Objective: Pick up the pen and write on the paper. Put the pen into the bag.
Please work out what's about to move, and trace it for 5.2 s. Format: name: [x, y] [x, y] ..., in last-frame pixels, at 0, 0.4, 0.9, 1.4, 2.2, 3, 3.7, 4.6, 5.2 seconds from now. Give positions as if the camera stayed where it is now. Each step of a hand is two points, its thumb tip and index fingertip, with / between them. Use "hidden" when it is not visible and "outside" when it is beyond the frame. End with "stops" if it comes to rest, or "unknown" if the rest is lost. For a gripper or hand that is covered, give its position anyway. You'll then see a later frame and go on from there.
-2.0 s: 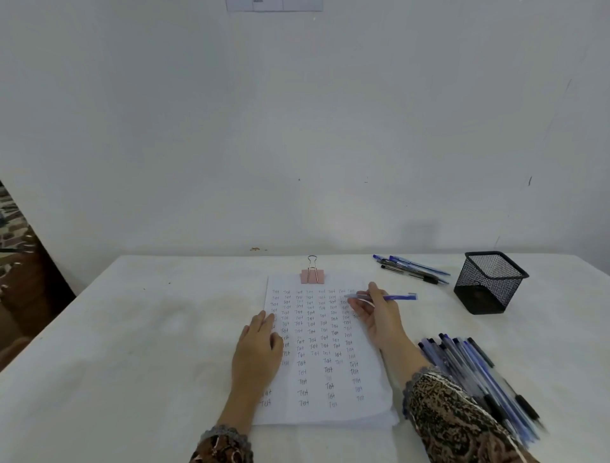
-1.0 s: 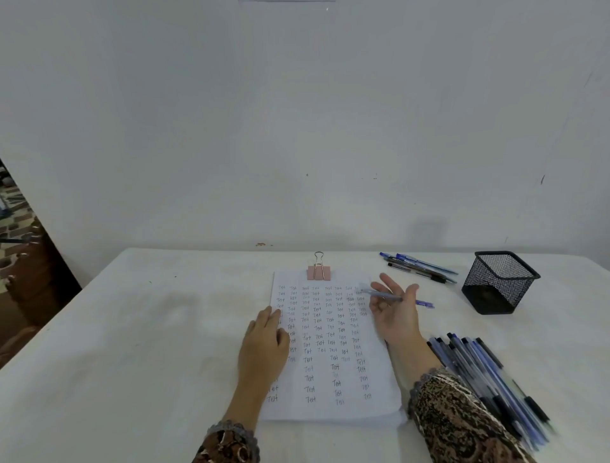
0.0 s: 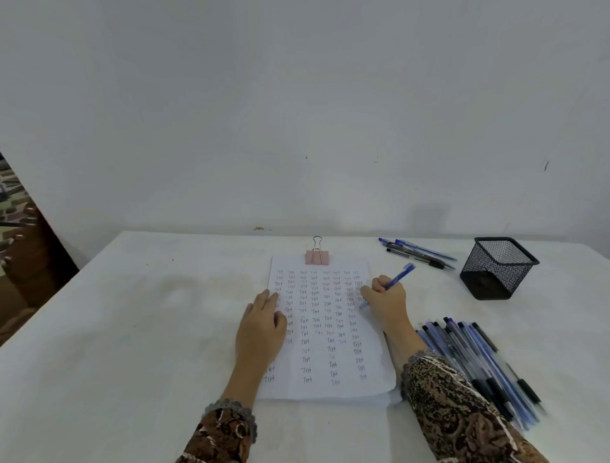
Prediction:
blue and clear pen: [388, 285] [390, 285] [392, 284] [398, 284] [389, 341] outside outside hidden hidden
left hand: [276, 311]/[275, 292] [276, 311]/[275, 291] [275, 310]/[274, 290] [275, 308]/[274, 288] [261, 338]/[268, 314] outside outside outside outside
right hand: [367, 294]/[386, 292] [370, 292]/[388, 293] [373, 291]/[389, 292] [374, 290]/[393, 291] [366, 339]/[378, 351] outside outside outside outside

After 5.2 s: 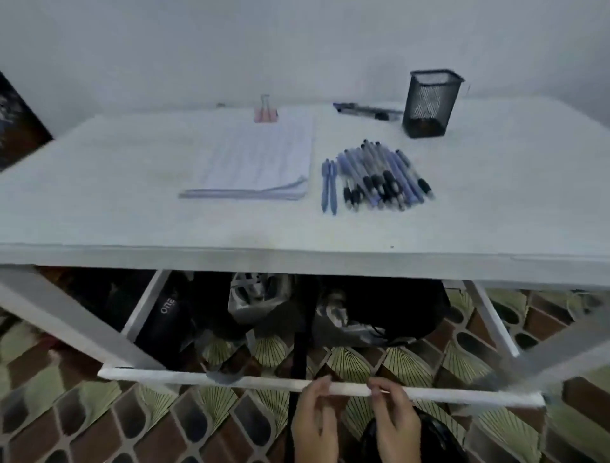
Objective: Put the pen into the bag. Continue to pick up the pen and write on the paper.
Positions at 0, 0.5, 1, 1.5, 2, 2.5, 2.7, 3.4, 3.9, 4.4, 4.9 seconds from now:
clear pen with black grip: [366, 114] [366, 114] [366, 114] [360, 111] [354, 84] [320, 108] [322, 119] [330, 117] [329, 103] [321, 124] [329, 117]
left hand: [328, 401]/[335, 370] [180, 195]/[193, 167] [187, 133]/[192, 115] [208, 144]/[213, 128] [209, 145]/[216, 134] stops
right hand: [370, 388]/[361, 385] [292, 169]/[278, 158] [321, 107]/[313, 107] [362, 109]/[364, 104] [351, 81]/[352, 82] [352, 85]/[323, 106] [351, 100]/[327, 117] [337, 99]/[310, 105] [349, 79]/[335, 83] [353, 102]/[328, 121] [324, 99]/[309, 107]

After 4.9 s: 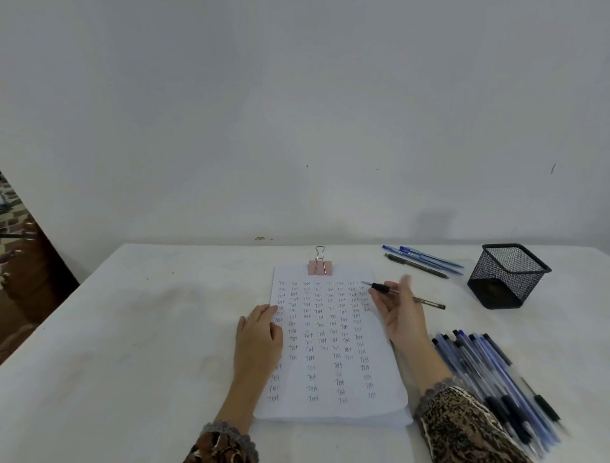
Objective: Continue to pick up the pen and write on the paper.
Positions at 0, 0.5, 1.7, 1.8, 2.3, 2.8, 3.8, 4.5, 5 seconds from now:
clear pen with black grip: [405, 295] [404, 300] [400, 298] [401, 299] [401, 299] [401, 315] [459, 340] hidden hidden
dark brown pen: [417, 266] [417, 266] [417, 266] [417, 266] [417, 266] [417, 266] [417, 266] [414, 264] [411, 246]
right hand: [400, 277]/[385, 286] [376, 311]/[398, 307] [374, 309]/[393, 312] [377, 308]/[395, 311] [380, 308]/[395, 311] [423, 277]/[401, 289] [451, 339]/[458, 334] [419, 268]/[417, 263] [409, 241]/[405, 238]

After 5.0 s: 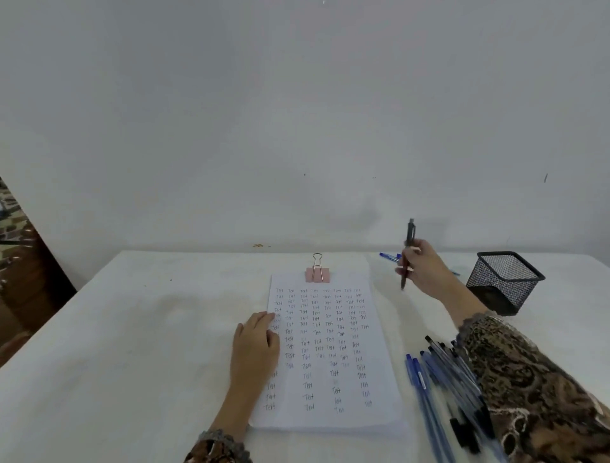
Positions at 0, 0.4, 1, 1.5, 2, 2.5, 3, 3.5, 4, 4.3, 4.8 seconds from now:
dark brown pen: [407, 254] [401, 310] [400, 307] [407, 314] [398, 312] [398, 312] [407, 305] [403, 314] [400, 316] stops
right hand: [405, 249]/[401, 246] [433, 292]/[417, 315] [413, 289]/[383, 293] [376, 322]/[397, 321] [373, 321]/[389, 322] [374, 321]/[390, 323] [379, 305]/[389, 303] [374, 323]/[389, 323] [370, 323]/[384, 325] [370, 319]/[383, 319] [371, 325]/[387, 324]

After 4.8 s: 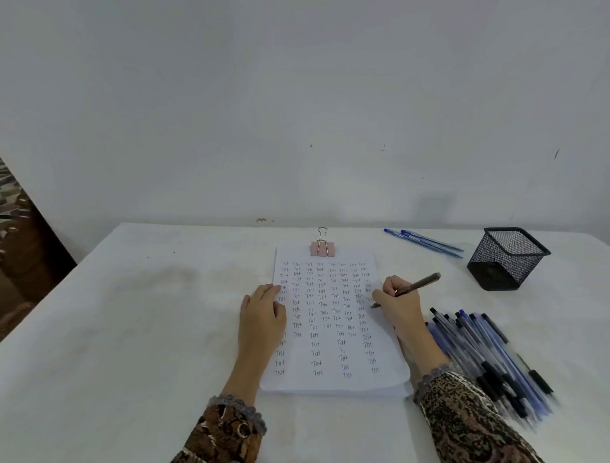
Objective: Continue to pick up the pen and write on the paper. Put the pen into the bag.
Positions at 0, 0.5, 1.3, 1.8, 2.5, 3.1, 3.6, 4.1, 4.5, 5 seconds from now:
dark brown pen: [406, 290] [407, 290] [408, 289] [409, 289] [397, 288] [399, 287] [391, 287] [404, 345] outside outside
left hand: [272, 301]/[276, 284] [272, 303]/[276, 286] [272, 303]/[277, 285] [272, 304]/[277, 286] [273, 304]/[277, 288] [273, 303]/[276, 288] [276, 301]/[276, 280] [276, 360]/[280, 331] outside/[312, 450] outside
right hand: [376, 297]/[393, 296] [379, 294]/[395, 295] [380, 294]/[397, 295] [382, 295]/[398, 297] [409, 277]/[405, 271] [408, 279]/[408, 274] [404, 271]/[395, 265] [404, 319]/[395, 316] [427, 454]/[411, 444] outside

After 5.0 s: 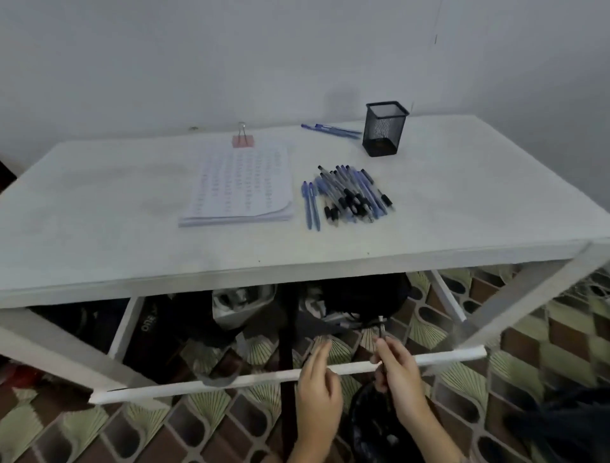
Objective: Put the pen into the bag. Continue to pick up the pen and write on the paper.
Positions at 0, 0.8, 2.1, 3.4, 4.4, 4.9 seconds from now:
dark brown pen: [385, 363] [413, 415] hidden hidden hidden hidden
blue retractable pen: [337, 132] [337, 132] [337, 132] [337, 132] [341, 135] [302, 110]
left hand: [332, 365]/[338, 336] [378, 434]/[375, 412] [269, 256]/[263, 229] [196, 164]/[208, 168] [197, 180]/[212, 195] [199, 181]/[200, 170]
right hand: [377, 341]/[368, 343] [407, 423]/[407, 424] [305, 216]/[302, 213] [286, 161]/[281, 169] [319, 137]/[325, 134] [319, 75]/[300, 104]

